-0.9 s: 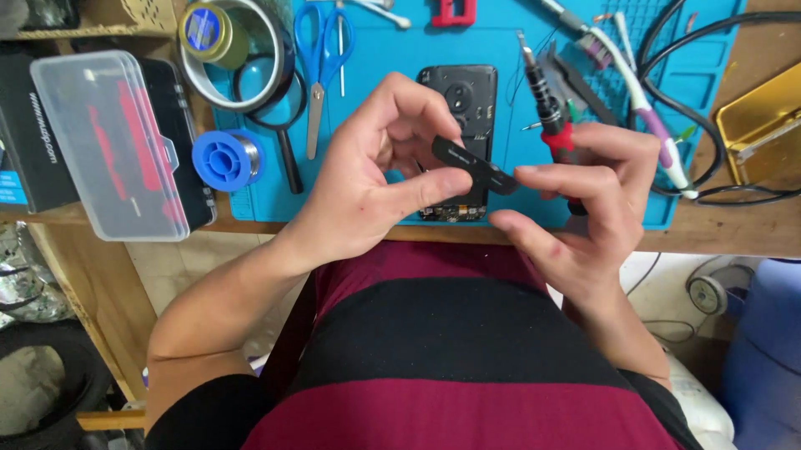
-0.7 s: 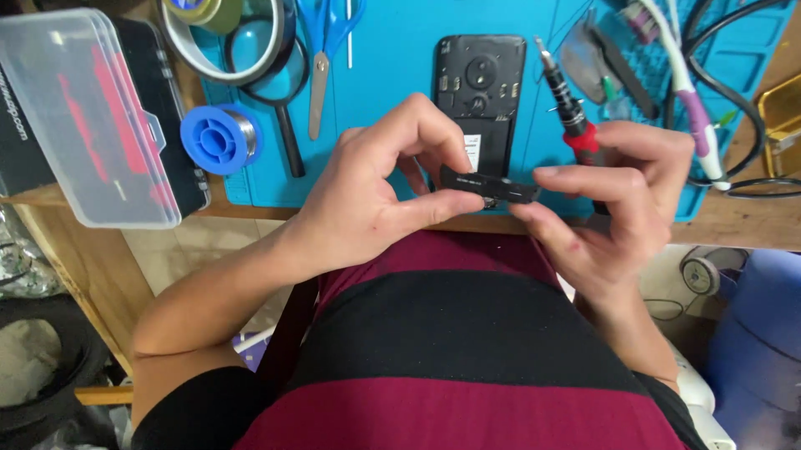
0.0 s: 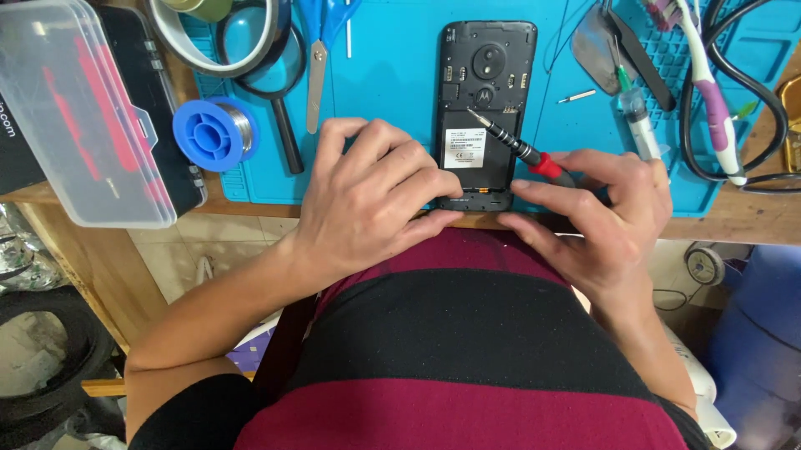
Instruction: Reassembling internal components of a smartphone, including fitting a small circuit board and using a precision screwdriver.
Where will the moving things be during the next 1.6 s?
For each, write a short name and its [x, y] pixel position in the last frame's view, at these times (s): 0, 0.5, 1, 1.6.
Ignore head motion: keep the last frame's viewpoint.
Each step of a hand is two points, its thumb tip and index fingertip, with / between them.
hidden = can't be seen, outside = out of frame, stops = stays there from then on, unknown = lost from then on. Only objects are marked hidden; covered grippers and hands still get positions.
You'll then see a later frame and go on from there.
red and black precision screwdriver: [542, 164] [530, 170] [517, 167] [515, 165]
right hand: [500, 216]/[521, 181] [501, 206]/[514, 185] [489, 203]/[506, 184] [491, 195]/[514, 190]

